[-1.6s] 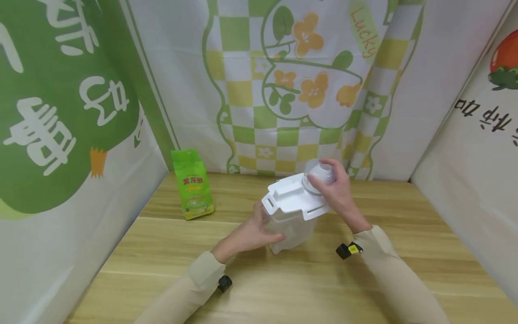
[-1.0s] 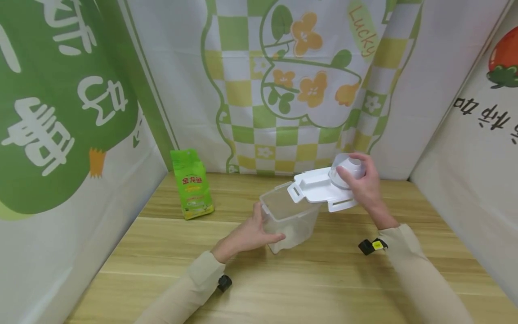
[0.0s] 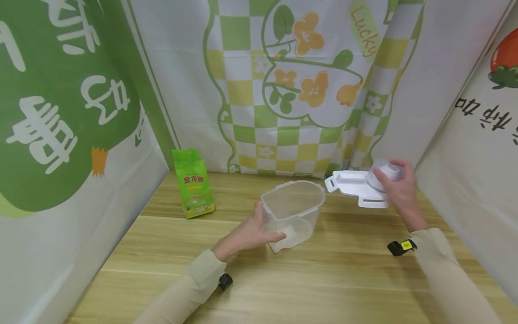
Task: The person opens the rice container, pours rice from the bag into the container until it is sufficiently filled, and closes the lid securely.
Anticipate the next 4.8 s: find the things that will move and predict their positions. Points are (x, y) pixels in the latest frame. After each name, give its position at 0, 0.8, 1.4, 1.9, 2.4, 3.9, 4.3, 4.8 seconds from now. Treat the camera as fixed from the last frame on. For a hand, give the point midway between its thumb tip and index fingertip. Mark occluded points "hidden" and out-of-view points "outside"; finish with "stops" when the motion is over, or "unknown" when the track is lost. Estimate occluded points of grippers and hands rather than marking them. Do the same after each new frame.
white container lid with measuring cup: (366, 186) (381, 196) (382, 205) (386, 211) (386, 211) (391, 212) stops
left hand: (268, 217) (267, 218) (267, 219) (267, 218) (261, 214) (198, 198) (180, 195) (180, 180)
right hand: (372, 166) (388, 178) (389, 187) (392, 196) (388, 194) (328, 197) (310, 204) (302, 205)

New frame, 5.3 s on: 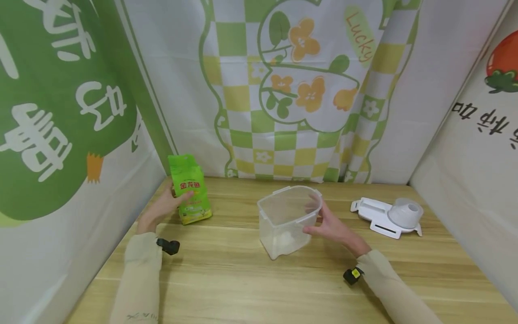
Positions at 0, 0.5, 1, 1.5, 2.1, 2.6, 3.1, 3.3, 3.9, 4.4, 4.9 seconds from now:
green rice bag: (190, 189) (191, 188) (191, 188) (191, 188) (193, 186) (201, 181) (207, 174) (210, 171) (231, 177) (246, 187) (253, 189)
left hand: (185, 183) (194, 193) (196, 199) (196, 202) (197, 199) (204, 195) (209, 188) (211, 184) (225, 189) (233, 196) (238, 195)

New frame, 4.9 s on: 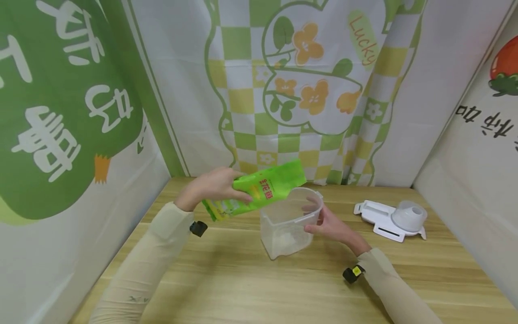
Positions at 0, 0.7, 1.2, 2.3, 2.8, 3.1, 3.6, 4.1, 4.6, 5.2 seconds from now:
green rice bag: (257, 190) (265, 189) (267, 189) (271, 189) (272, 190) (273, 190) (273, 190) (274, 190) (275, 193) (275, 196)
left hand: (242, 196) (251, 194) (250, 194) (254, 193) (256, 193) (258, 192) (255, 192) (257, 193) stops

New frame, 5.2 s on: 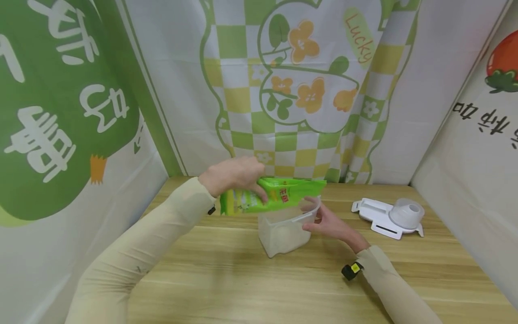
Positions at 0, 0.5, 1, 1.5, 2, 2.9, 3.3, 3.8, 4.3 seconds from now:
left hand: (255, 196) (255, 193) stops

